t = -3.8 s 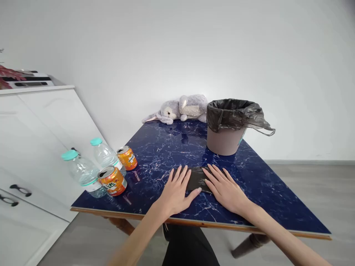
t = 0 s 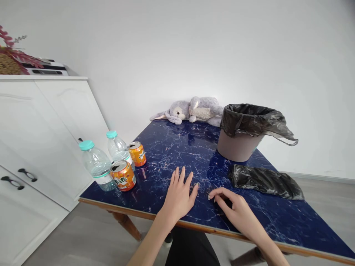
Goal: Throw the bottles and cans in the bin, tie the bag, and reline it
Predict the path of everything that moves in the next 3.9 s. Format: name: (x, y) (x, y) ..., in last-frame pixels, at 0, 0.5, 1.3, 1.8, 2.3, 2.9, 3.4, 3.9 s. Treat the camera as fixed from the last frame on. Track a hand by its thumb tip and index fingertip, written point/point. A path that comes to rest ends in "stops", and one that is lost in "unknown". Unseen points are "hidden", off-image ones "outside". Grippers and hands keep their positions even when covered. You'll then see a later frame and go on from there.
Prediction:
mauve plastic bin: (241, 140) (241, 140) (241, 140) (241, 140) (241, 140) (238, 138) (215, 158) (216, 176)
black bin liner with handles: (252, 121) (252, 121) (252, 121) (252, 121) (252, 121) (241, 121) (219, 138) (225, 156)
right hand: (214, 194)/(210, 198) (214, 194)/(210, 198) (214, 194)/(210, 198) (214, 194)/(209, 198) (235, 167)/(229, 161) (249, 127)/(248, 116) (239, 144)/(236, 127) (262, 170)/(257, 146)

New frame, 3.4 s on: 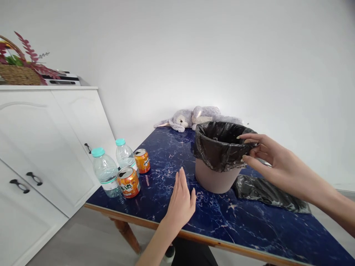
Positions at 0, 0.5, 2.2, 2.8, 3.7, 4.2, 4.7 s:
mauve plastic bin: (220, 167) (221, 185) (218, 183) stops
black bin liner with handles: (224, 147) (230, 165) (226, 164) stops
clear bottle with teal cap: (107, 174) (107, 174) (182, 100) (206, 146) (200, 154) stops
left hand: (193, 190)/(184, 170) (187, 185)/(181, 168) unknown
right hand: (243, 154)/(239, 138) (265, 181)/(260, 157) (253, 212)/(251, 218) (252, 208)/(251, 215) unknown

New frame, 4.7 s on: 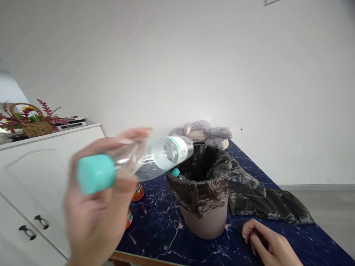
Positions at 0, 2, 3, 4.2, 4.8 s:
orange soda can: (138, 192) (137, 148) hidden hidden hidden
orange soda can: (129, 219) (129, 219) (129, 219) (138, 171) (198, 163)

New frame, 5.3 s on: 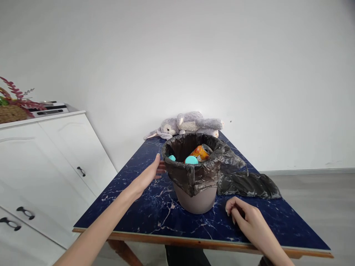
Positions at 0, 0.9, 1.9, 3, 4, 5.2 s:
right hand: (231, 208)/(228, 214) (229, 209)/(227, 212) (230, 208)/(229, 211) (231, 208)/(229, 211) (242, 125)/(234, 137) (296, 169)/(305, 160)

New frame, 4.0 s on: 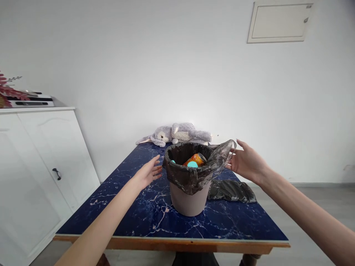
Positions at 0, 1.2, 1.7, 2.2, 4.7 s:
black bin liner with handles: (192, 171) (194, 168) (195, 172) (192, 157) (194, 152)
left hand: (160, 155)/(162, 161) (137, 157)/(123, 165) (162, 201)/(161, 181) (169, 146)/(175, 143) (192, 153)/(180, 156)
right hand: (232, 140)/(226, 149) (269, 173)/(274, 168) (231, 214)/(225, 198) (219, 145)/(210, 143) (174, 131)/(179, 150)

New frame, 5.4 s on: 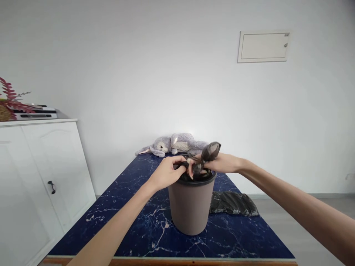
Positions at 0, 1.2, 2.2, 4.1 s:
black bin liner with handles: (197, 168) (193, 169) (193, 172) (249, 156)
left hand: (185, 167)/(190, 173) (189, 153)/(188, 160) (181, 154)/(174, 158) (156, 205)/(157, 205)
right hand: (194, 169)/(193, 176) (199, 155)/(190, 158) (202, 167)/(205, 170) (261, 148)/(265, 148)

